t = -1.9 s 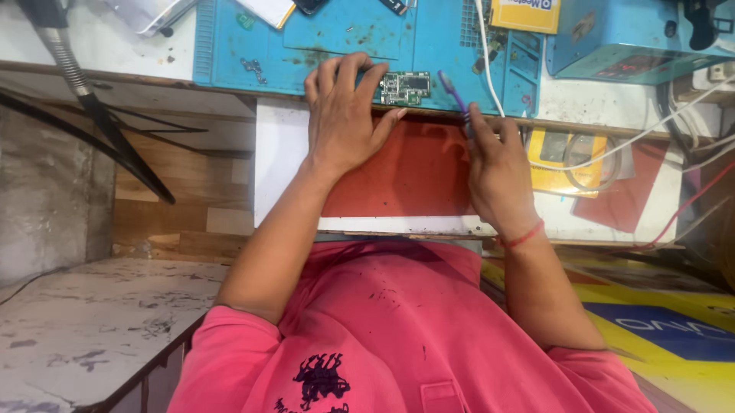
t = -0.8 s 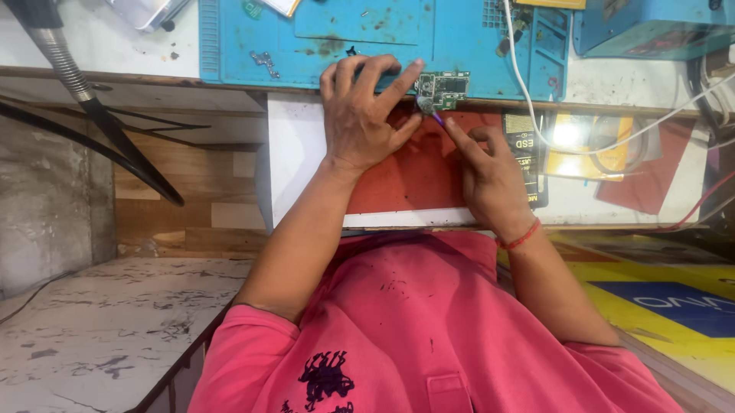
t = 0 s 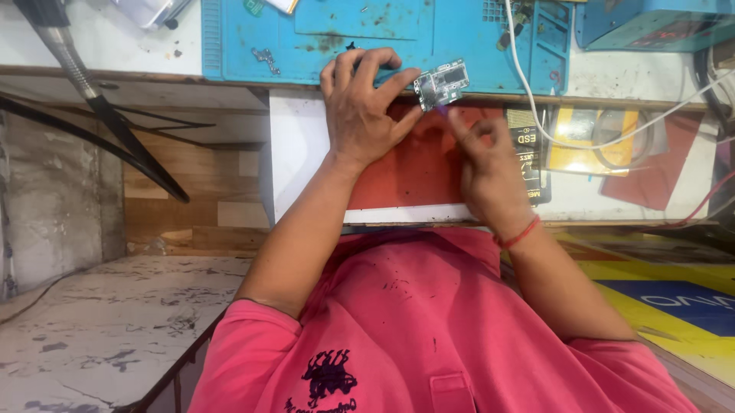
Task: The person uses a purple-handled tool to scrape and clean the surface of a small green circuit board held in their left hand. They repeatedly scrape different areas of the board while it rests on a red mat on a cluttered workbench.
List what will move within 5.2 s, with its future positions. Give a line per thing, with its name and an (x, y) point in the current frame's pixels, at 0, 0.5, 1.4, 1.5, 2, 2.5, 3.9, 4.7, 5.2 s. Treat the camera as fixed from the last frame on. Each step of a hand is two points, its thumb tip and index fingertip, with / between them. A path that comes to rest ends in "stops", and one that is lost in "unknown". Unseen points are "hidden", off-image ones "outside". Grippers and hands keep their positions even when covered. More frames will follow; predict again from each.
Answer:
small green circuit board: (441, 84) (439, 84) (404, 72) (404, 72) (404, 72) (404, 72) (404, 72) (415, 81) (417, 78)
purple toothbrush: (449, 117) (448, 113) (603, 296) (621, 308) (616, 277) (609, 294) (492, 123) (457, 95) (447, 99)
white pull-out tray: (485, 161) (485, 161) (485, 161) (485, 161) (480, 174) stops
left hand: (421, 112)/(413, 75) (421, 111)/(411, 76) (412, 116)/(366, 54) (382, 131)/(337, 78) (300, 220)/(296, 207) (299, 242)/(295, 224) (428, 100)/(395, 59) (419, 107)/(400, 55) (418, 104)/(391, 47)
right hand: (477, 139)/(455, 96) (473, 138)/(455, 98) (599, 228)/(585, 236) (626, 249)/(613, 248) (623, 248)/(598, 220) (612, 263)/(589, 238) (500, 157)/(500, 135) (473, 146)/(449, 116) (459, 135)/(446, 104)

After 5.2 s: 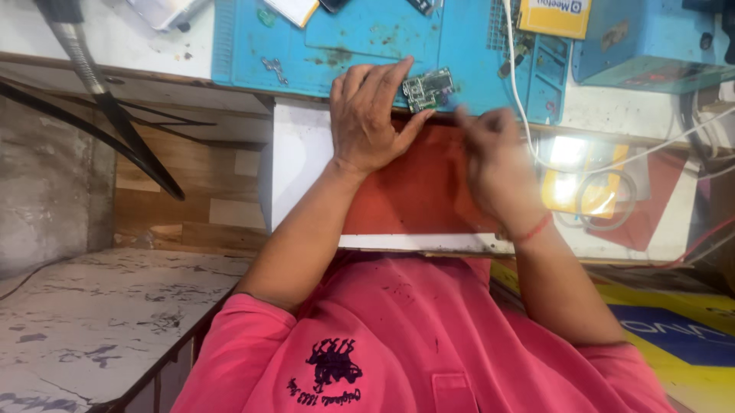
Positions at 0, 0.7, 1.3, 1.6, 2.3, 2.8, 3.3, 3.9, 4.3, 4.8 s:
purple toothbrush: (458, 109) (463, 112) (465, 105) (469, 93) (456, 103) (465, 103) (454, 120) (471, 105) (473, 111) (467, 107)
right hand: (468, 144)/(457, 113) (472, 136)/(460, 112) (480, 129)/(467, 100) (481, 135)/(465, 106) (471, 137)/(451, 113) (479, 136)/(465, 115) (477, 144)/(462, 117) (485, 133)/(470, 102) (478, 147)/(469, 117) (473, 135)/(461, 110)

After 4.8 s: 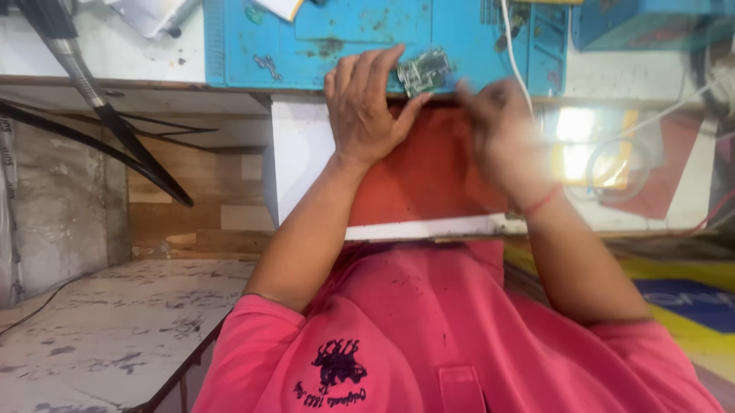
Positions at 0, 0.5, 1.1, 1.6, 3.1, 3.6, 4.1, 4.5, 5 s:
small green circuit board: (424, 71) (426, 71) (429, 72) (428, 70) (428, 74) (433, 73) (435, 72) (437, 82) (436, 86)
purple toothbrush: (462, 89) (459, 88) (447, 104) (450, 98) (465, 78) (467, 92) (479, 86) (473, 116) (445, 122)
right hand: (470, 118)/(456, 93) (472, 120)/(455, 94) (471, 127)/(458, 101) (476, 127)/(457, 99) (473, 117)/(456, 88) (485, 131)/(469, 102) (489, 126)/(473, 92) (485, 136)/(474, 103) (483, 139)/(462, 107)

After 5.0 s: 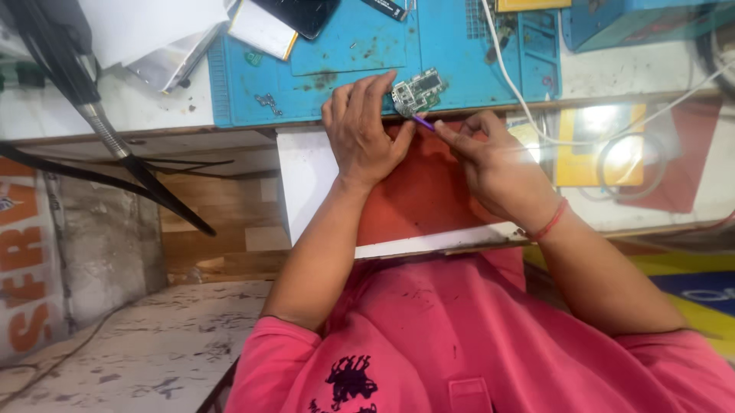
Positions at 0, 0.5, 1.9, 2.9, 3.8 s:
small green circuit board: (418, 93) (439, 67) (433, 88) (426, 93) (427, 84)
purple toothbrush: (431, 127) (414, 142) (476, 102) (450, 111) (456, 101)
left hand: (415, 112)/(388, 66) (420, 106)/(389, 61) (437, 110)/(414, 82) (429, 117)/(404, 71) (428, 110)/(404, 71)
right hand: (471, 139)/(444, 111) (452, 153)/(424, 131) (482, 128)/(469, 104) (469, 132)/(450, 103) (487, 124)/(466, 99)

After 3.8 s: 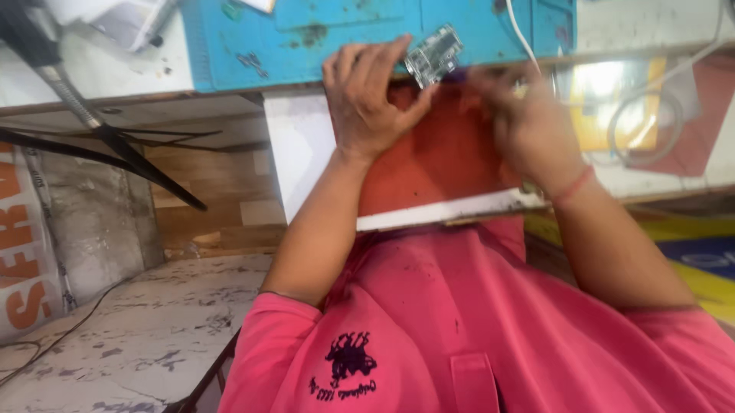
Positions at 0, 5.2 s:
small green circuit board: (433, 56) (450, 52)
purple toothbrush: (463, 76) (464, 103)
right hand: (495, 102)/(473, 74) (468, 121)/(465, 92)

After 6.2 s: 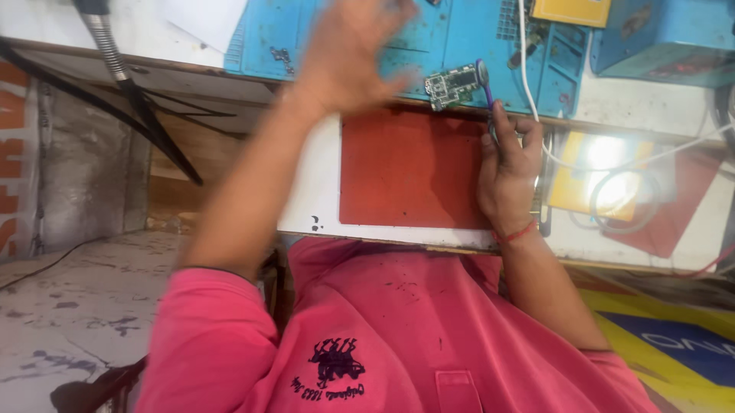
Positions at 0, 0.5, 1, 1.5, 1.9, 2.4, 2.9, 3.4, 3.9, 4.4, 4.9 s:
purple toothbrush: (491, 108) (495, 96) (472, 104) (467, 113) (478, 94) (477, 98) (467, 119) (468, 105) (462, 107) (473, 102) (473, 111)
left hand: (426, 93)/(427, 31) (449, 116)/(435, 72) (445, 106)/(426, 66) (448, 105)/(423, 71) (447, 108)/(422, 71) stops
right hand: (490, 135)/(495, 95) (497, 146)/(489, 103) (479, 142)/(467, 107) (481, 139)/(473, 107) (487, 133)/(477, 98) (487, 140)/(475, 110) (481, 147)/(469, 118) (482, 129)/(474, 101) (489, 130)/(474, 101) (485, 128)/(478, 99) (492, 139)/(483, 111)

